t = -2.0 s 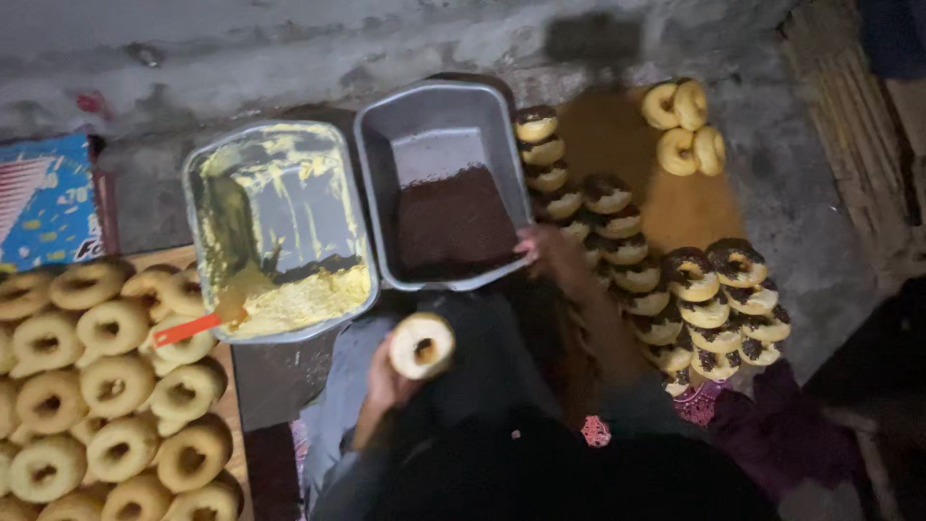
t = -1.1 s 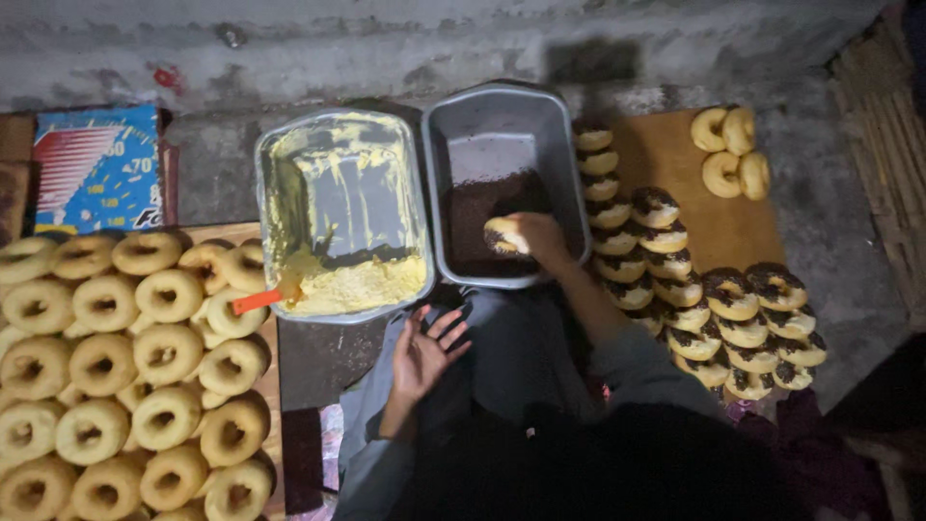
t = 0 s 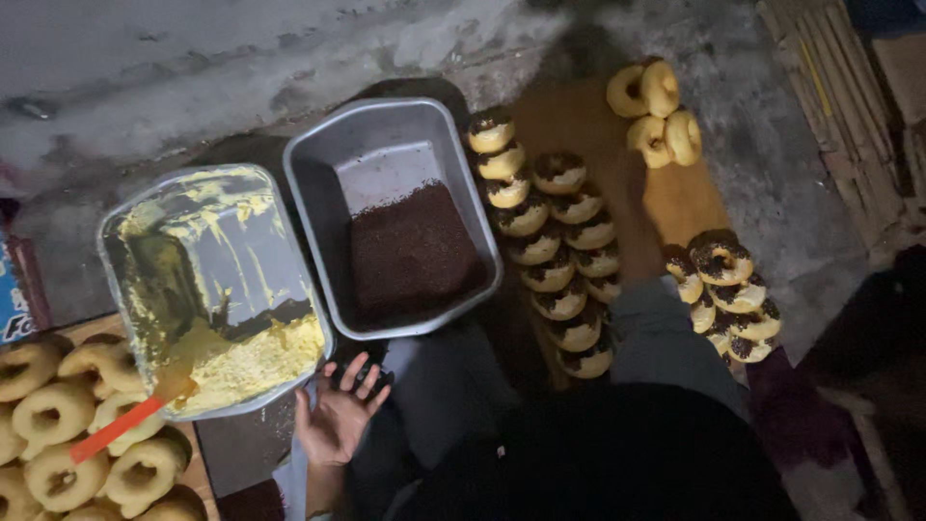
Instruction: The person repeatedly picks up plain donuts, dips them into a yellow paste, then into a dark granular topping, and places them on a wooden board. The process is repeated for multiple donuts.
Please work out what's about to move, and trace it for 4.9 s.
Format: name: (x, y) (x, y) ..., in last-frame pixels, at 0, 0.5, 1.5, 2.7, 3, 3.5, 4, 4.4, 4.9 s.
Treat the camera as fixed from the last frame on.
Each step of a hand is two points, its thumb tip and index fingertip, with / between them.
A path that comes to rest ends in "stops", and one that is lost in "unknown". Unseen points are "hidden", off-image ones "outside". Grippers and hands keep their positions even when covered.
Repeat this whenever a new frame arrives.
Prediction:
ring donut: (683, 137) (682, 138) (345, 432) (179, 422) (143, 501) (143, 509) outside outside outside
ring donut: (650, 140) (648, 145) (338, 440) (230, 471) (221, 462) (212, 475) (226, 495) (264, 497) outside
left hand: (296, 391)/(331, 365) (293, 388)/(333, 366) (308, 438)/(329, 404) (210, 499)/(220, 467) (177, 482)/(202, 444) (176, 505)/(193, 463) (185, 520)/(206, 475) (215, 515)/(246, 470) outside
right hand: (607, 147)/(612, 137) (624, 121)/(633, 113) (363, 484)/(344, 457) (218, 410)/(192, 395) (205, 479)/(172, 465) (193, 482)/(172, 462) (213, 490)/(190, 469) outside/(235, 496) outside/(270, 509)

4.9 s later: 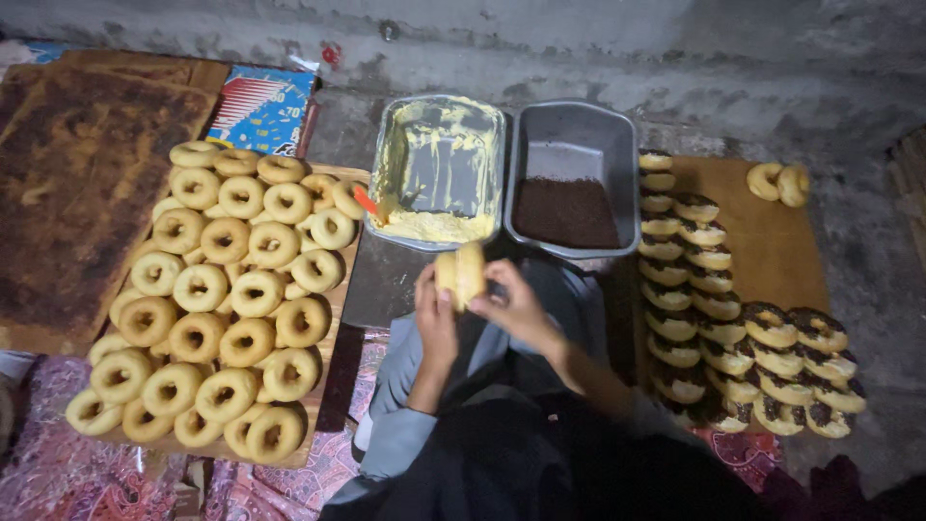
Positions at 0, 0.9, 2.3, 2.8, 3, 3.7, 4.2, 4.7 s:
ring donut: (470, 275) (512, 237) (572, 218) (735, 202) (724, 188) (701, 182) stops
ring donut: (447, 279) (472, 281) (505, 303) (500, 300) (501, 300) (502, 290) (564, 209) (563, 219)
left hand: (439, 285)/(449, 279) (435, 274)/(470, 259) (481, 283)/(507, 280) (480, 273)/(507, 273) (482, 272)/(509, 273) (487, 260)/(518, 264) (482, 242)/(520, 256) (476, 234)/(517, 250)
right hand: (471, 301)/(478, 271) (501, 260)/(510, 236) (582, 206)/(574, 197) (754, 209)/(751, 201) (752, 189)/(760, 183) (583, 253)/(569, 238) (568, 203)/(567, 194) (568, 202)/(564, 200)

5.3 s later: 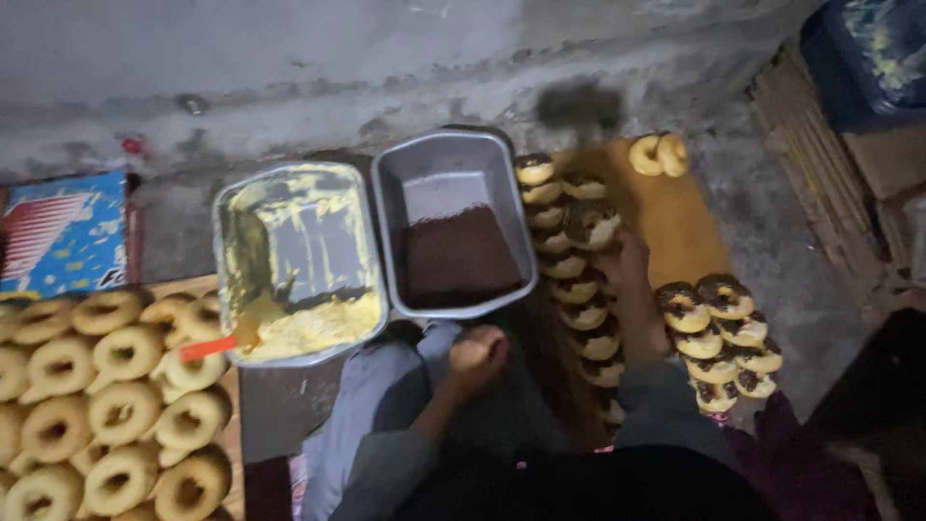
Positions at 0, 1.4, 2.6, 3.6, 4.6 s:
ring donut: (592, 224) (577, 177) stops
ring donut: (671, 155) (671, 155) (678, 156) (677, 226) (298, 493)
ring donut: (645, 155) (645, 155) (645, 155) (655, 219) (318, 498)
left hand: (503, 346)/(494, 343) (541, 334)/(524, 339) (551, 329)/(534, 331) (534, 330)/(515, 333) (270, 500)/(301, 463)
right hand: (620, 223)/(615, 209) (579, 185)/(580, 171) (667, 142)/(676, 140) (659, 217)/(669, 209) outside/(288, 517)

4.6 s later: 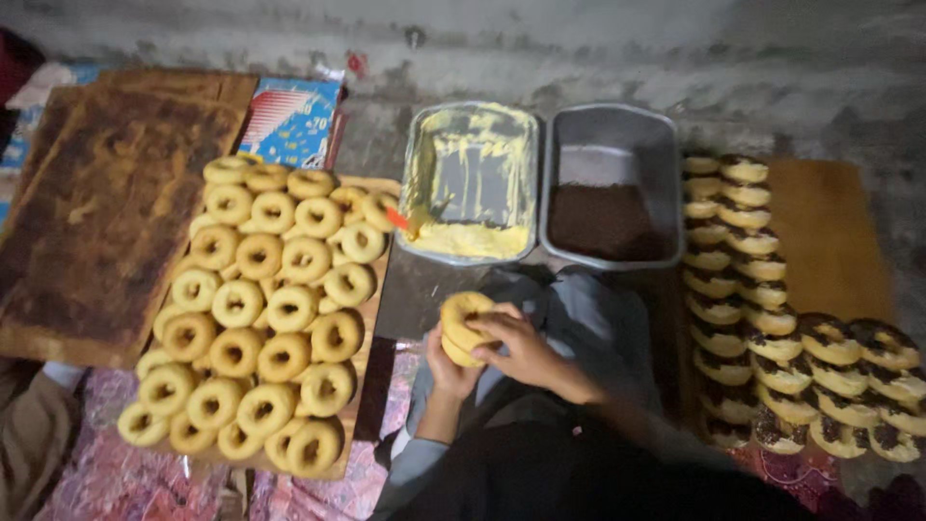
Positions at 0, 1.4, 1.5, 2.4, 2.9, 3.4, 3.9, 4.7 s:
ring donut: (469, 318) (455, 262) (455, 243) (506, 289) (538, 298) (572, 266) (603, 201) (685, 242)
ring donut: (460, 344) (446, 287) (444, 290) (467, 302) (515, 297) (519, 299) (527, 306) (512, 305)
left hand: (438, 321)/(466, 304) (414, 282)/(441, 263) (407, 290)/(432, 270) (434, 297)/(461, 282) (508, 309)/(508, 281) (486, 290)/(514, 277) (497, 294)/(521, 284) (483, 293)/(508, 286)
right hand: (478, 345)/(470, 323) (465, 287)/(458, 264) (459, 260)/(455, 238) (506, 313)/(499, 288) (549, 289)/(542, 273) (553, 292)/(566, 254) (608, 208)/(613, 184) (721, 255)/(712, 241)

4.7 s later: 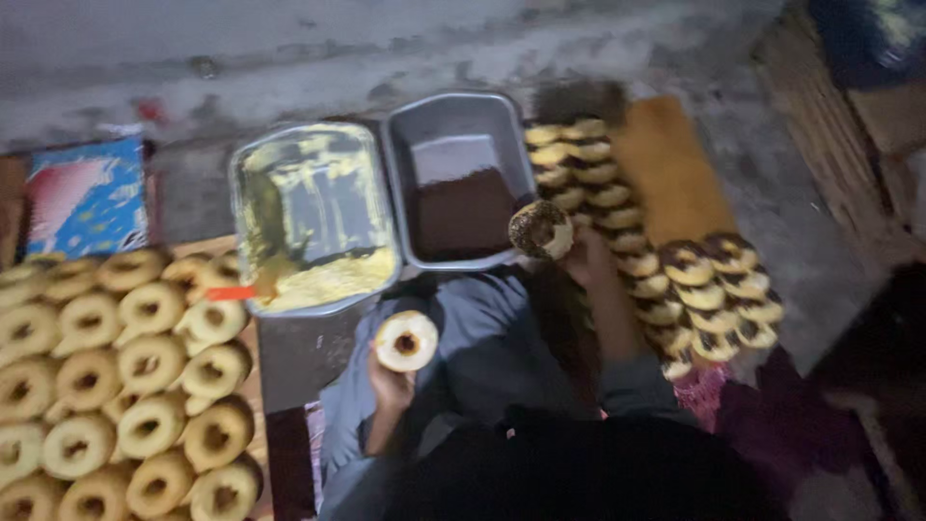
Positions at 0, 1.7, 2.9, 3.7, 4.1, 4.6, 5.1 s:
ring donut: (540, 230) (677, 246) stops
ring donut: (405, 342) (484, 236) (685, 229) (660, 224) stops
left hand: (369, 343)/(393, 325) (411, 321)/(436, 313) (409, 314)/(432, 304) (413, 313)/(433, 301) (402, 332)/(419, 320) outside outside
right hand: (575, 232)/(564, 221) (500, 246)/(496, 233) (704, 240)/(709, 224) (679, 237)/(692, 220) (479, 338)/(475, 319) (465, 343)/(455, 318) (463, 346)/(452, 323)

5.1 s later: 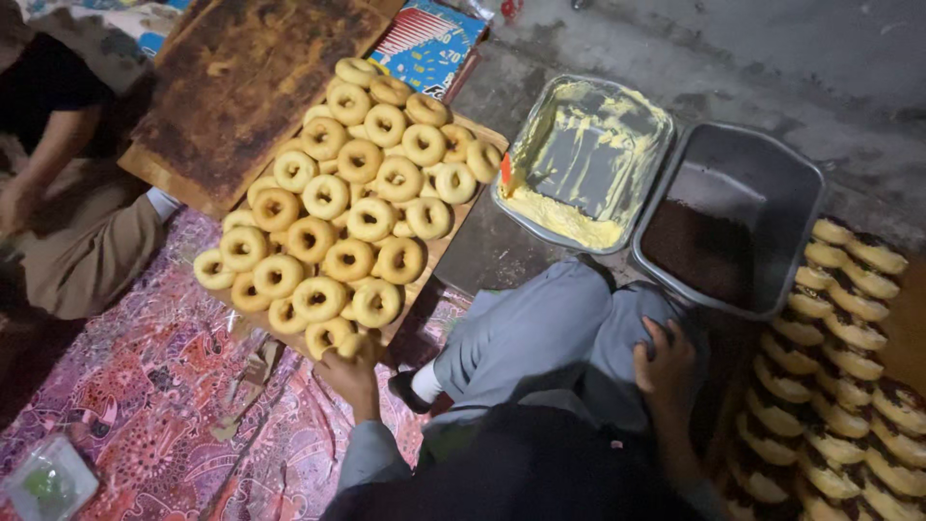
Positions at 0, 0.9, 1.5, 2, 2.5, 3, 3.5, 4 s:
ring donut: (333, 339) (536, 313) (513, 275) (511, 249) (507, 257) (530, 279) (536, 273) (496, 270)
ring donut: (376, 302) (601, 307) (518, 274) (513, 236) (510, 253) (555, 266) (547, 280) (559, 225)
left hand: (360, 345)/(334, 343) (540, 312)/(542, 304) (488, 255)/(517, 256) (483, 234)/(515, 232) (486, 244)/(514, 239) (502, 258)/(534, 258) (524, 284)/(530, 269) (466, 267)/(491, 256)
right hand: (641, 345)/(649, 321) (614, 305)/(616, 285) (543, 283)/(551, 249) (532, 241)/(530, 220) (531, 258)/(525, 236) (566, 298)/(563, 269) (571, 276)/(571, 268) (541, 231)/(549, 210)

